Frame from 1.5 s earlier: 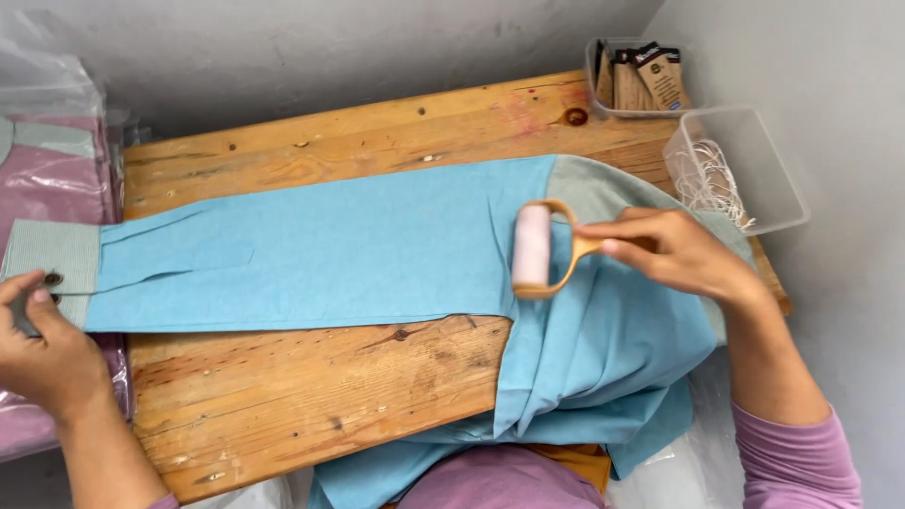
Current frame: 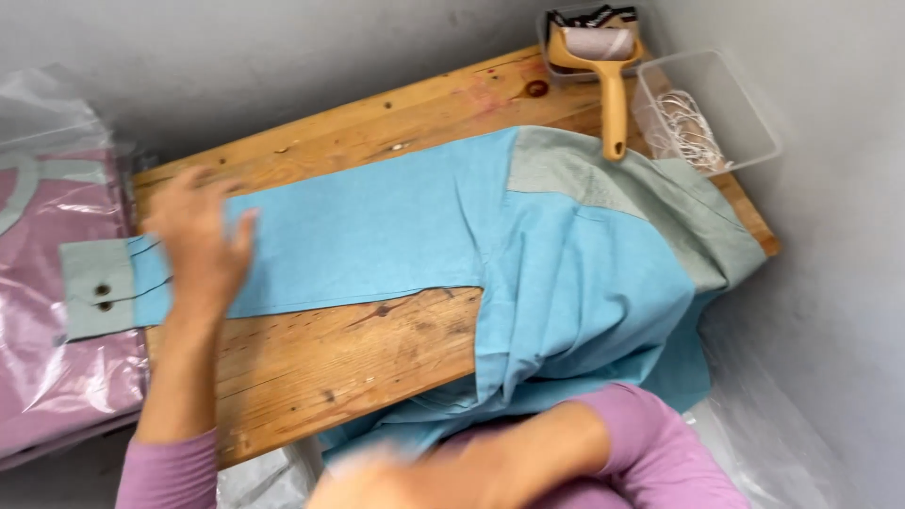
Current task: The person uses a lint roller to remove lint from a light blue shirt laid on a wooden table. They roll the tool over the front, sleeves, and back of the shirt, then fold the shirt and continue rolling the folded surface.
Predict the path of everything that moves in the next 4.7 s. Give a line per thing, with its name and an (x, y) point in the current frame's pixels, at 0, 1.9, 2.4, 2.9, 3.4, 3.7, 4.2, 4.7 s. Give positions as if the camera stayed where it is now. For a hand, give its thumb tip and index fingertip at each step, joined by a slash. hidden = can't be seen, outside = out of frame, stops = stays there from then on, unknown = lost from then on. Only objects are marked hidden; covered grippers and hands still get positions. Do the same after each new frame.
light blue shirt with grey yoke: (509, 276) (434, 293) (404, 270) (424, 280) (428, 295) (420, 283) stops
lint roller with yellow handle: (601, 59) (601, 59) (601, 59) (601, 59) (601, 59) (601, 59) (601, 59) (619, 8)
left hand: (254, 215)/(240, 187) (103, 264)/(72, 310) (190, 263)/(170, 238) (307, 414)/(292, 418) (195, 468)/(152, 478) (309, 363)/(279, 315) (229, 316)/(211, 301) (196, 236)/(183, 224)

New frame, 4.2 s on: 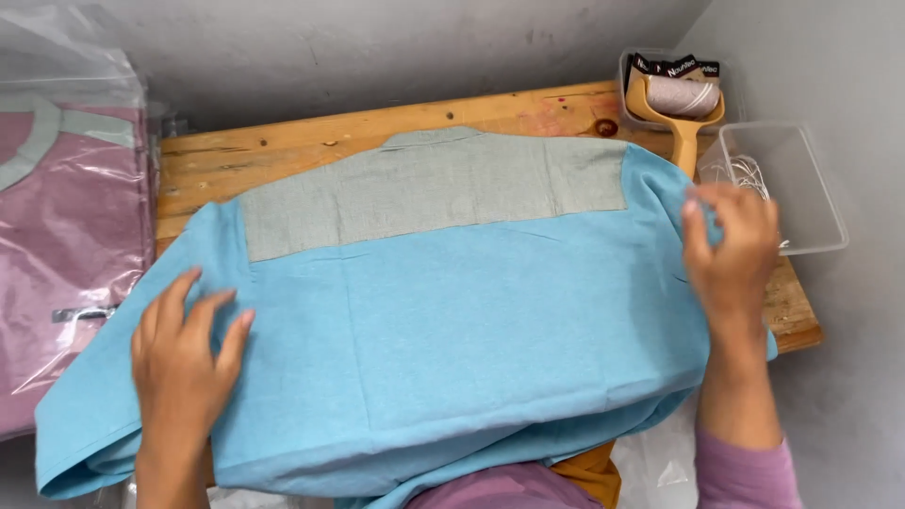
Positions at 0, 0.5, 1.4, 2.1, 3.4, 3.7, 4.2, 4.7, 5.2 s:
light blue shirt with grey yoke: (460, 311) (452, 304) (438, 305) (439, 297) (448, 307) (444, 315) stops
lint roller with yellow handle: (682, 110) (716, 60) (312, 215) (364, 175) (601, 173) (557, 148) (610, 209) (668, 281) (453, 141)
left hand: (249, 316)/(231, 297) (218, 217)/(205, 200) (214, 213)/(195, 213) (215, 215)/(193, 212) (212, 218)/(194, 219) (210, 220)/(194, 221) (211, 219)/(192, 222) (209, 220)/(190, 222) (209, 219)/(196, 217)
right hand: (684, 205)/(685, 190) (701, 126)/(730, 96) (357, 230)/(331, 220) (407, 170)/(381, 165) (639, 189)/(623, 164) (563, 199)/(568, 153) (634, 263)/(622, 215) (699, 323)/(678, 282) (482, 193)/(464, 148)

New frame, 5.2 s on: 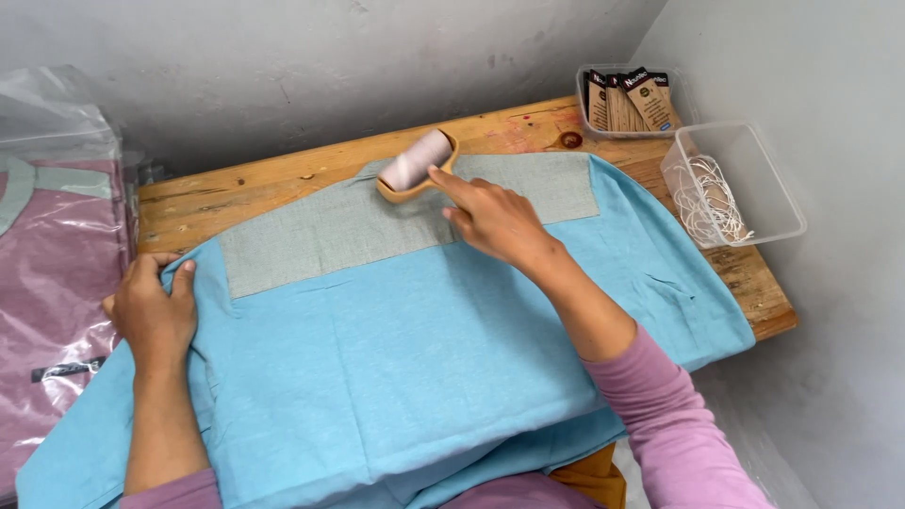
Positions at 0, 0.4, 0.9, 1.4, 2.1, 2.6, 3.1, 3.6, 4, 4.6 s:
light blue shirt with grey yoke: (431, 339) (423, 326) (422, 331) (419, 327) (438, 328) (432, 334) (435, 325) (429, 327) (419, 324) (415, 326)
lint roller with yellow handle: (421, 167) (519, 252) (253, 314) (586, 273) (577, 259) (510, 205) (641, 356) (201, 412) (464, 363) (264, 450)
right hand: (454, 214)/(433, 173) (559, 276)/(537, 247) (316, 332)/(292, 310) (629, 269)/(609, 254) (624, 267)/(602, 248) (543, 252)/(538, 210) (719, 386)/(679, 356) (300, 421)/(238, 406) (519, 380)/(481, 361) (338, 444)/(291, 438)

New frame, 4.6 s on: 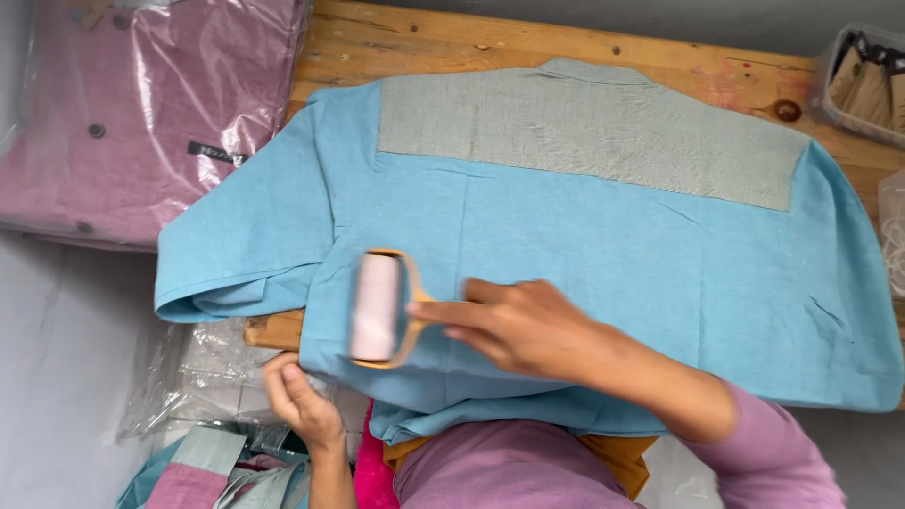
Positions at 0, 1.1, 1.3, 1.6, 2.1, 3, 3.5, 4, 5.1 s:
light blue shirt with grey yoke: (552, 254) (563, 255) (571, 266) (581, 257) (571, 265) (569, 276) (565, 259) (565, 259) (559, 265)
lint roller with yellow handle: (389, 310) (576, 240) (752, 324) (490, 314) (837, 353) (661, 233) (820, 313) (699, 119) (815, 353)
left hand: (283, 370)/(303, 367) (370, 265)/(352, 229) (363, 270)/(345, 230) (365, 250)/(355, 214) (364, 252)/(353, 216) (361, 248)/(349, 214) (353, 247)/(341, 215) (357, 245)/(346, 211) (348, 247)/(347, 225)
right hand: (456, 334)/(417, 309) (628, 287)/(609, 248) (811, 357)/(778, 323) (543, 321)/(508, 300) outside/(865, 341) (729, 255)/(704, 227) (883, 374)/(868, 322) (726, 176)/(725, 132) (864, 421)/(863, 375)

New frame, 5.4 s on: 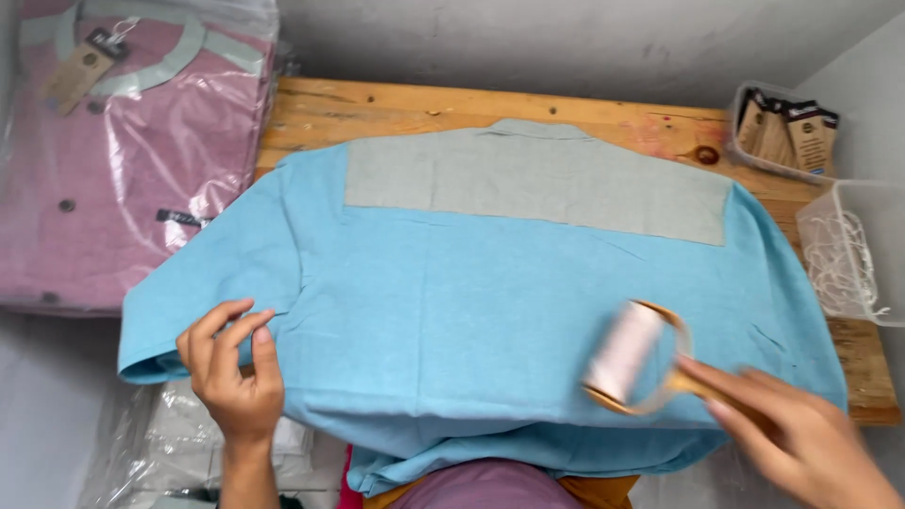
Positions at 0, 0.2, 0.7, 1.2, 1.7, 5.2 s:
light blue shirt with grey yoke: (509, 297) (509, 297) (509, 295) (515, 297) (505, 297) (492, 302)
lint roller with yellow handle: (639, 359) (443, 265) (510, 293) (267, 317) (518, 248) (890, 349)
left hand: (256, 328)/(266, 316) (241, 398)/(231, 394) (277, 411)/(248, 413) (272, 412)/(252, 411) (264, 404)/(281, 387) unknown
right hand: (710, 402)/(679, 357) (500, 292)/(472, 259) (564, 323)/(533, 287) (330, 336)/(299, 309) (561, 288)/(543, 243) (884, 403)/outside

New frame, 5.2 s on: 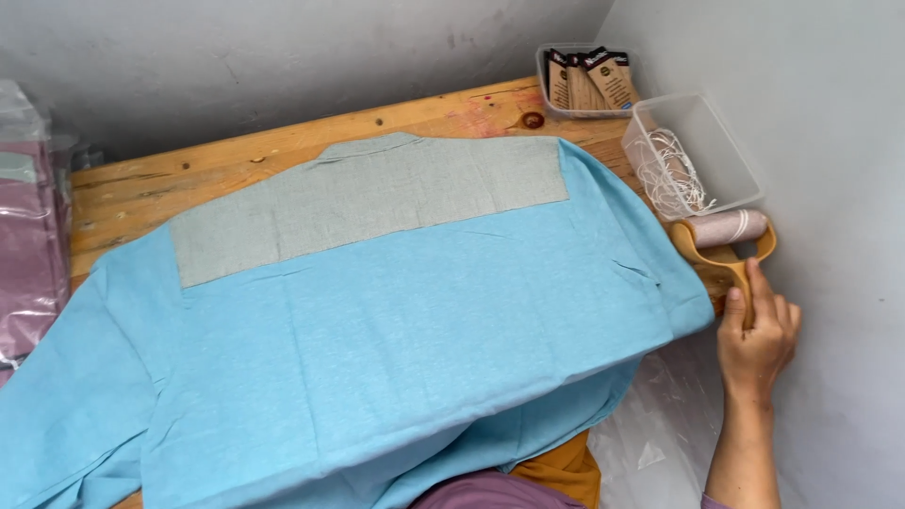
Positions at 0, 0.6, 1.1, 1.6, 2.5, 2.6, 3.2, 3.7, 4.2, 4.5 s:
light blue shirt with grey yoke: (396, 325) (399, 324) (403, 322) (405, 308) (378, 305) (376, 302) (383, 308) stops
right hand: (740, 291)/(757, 265) (703, 367)/(691, 359) (707, 349)/(708, 345) (641, 132)/(640, 146) (531, 297)/(517, 260) (565, 278)/(537, 246) (655, 328)/(658, 324) (476, 155)/(484, 121) (519, 128)/(506, 104) (545, 136)/(563, 128)

